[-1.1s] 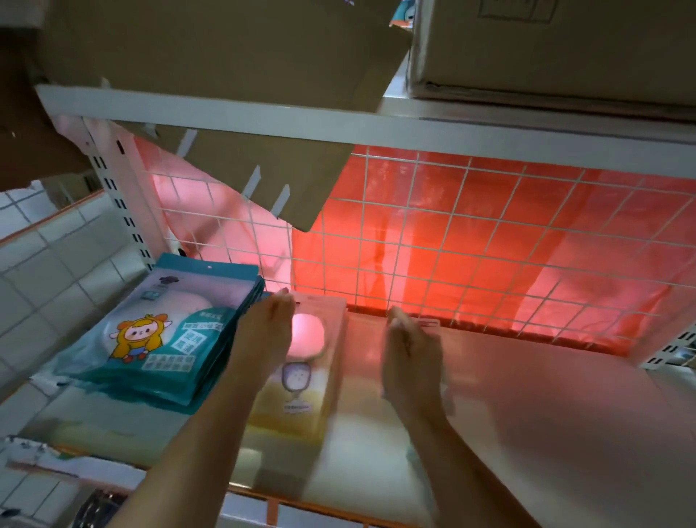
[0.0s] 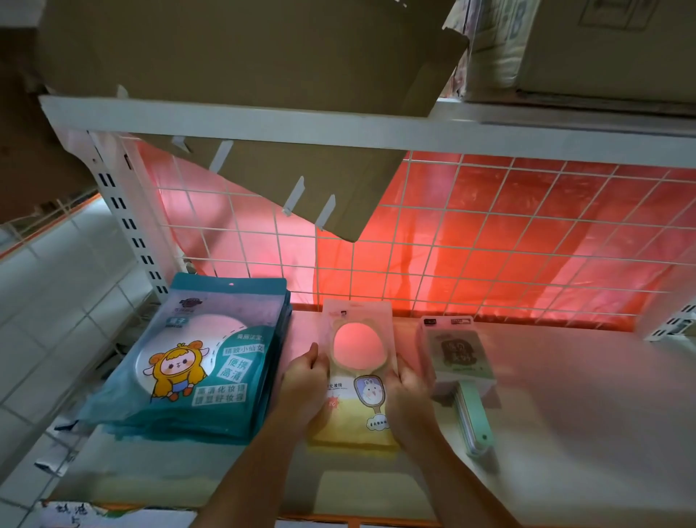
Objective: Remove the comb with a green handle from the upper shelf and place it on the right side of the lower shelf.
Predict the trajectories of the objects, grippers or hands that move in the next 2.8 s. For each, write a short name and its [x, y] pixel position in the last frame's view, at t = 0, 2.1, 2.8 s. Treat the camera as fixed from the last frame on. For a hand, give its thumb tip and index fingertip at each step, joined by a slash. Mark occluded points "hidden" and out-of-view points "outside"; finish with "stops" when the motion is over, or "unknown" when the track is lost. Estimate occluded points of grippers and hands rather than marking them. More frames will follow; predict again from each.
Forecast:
left hand: [323, 345]/[331, 351] [177, 301]/[178, 287] [151, 322]/[166, 340]
right hand: [382, 361]/[383, 347] [293, 340]/[287, 354] [266, 337]/[250, 352]

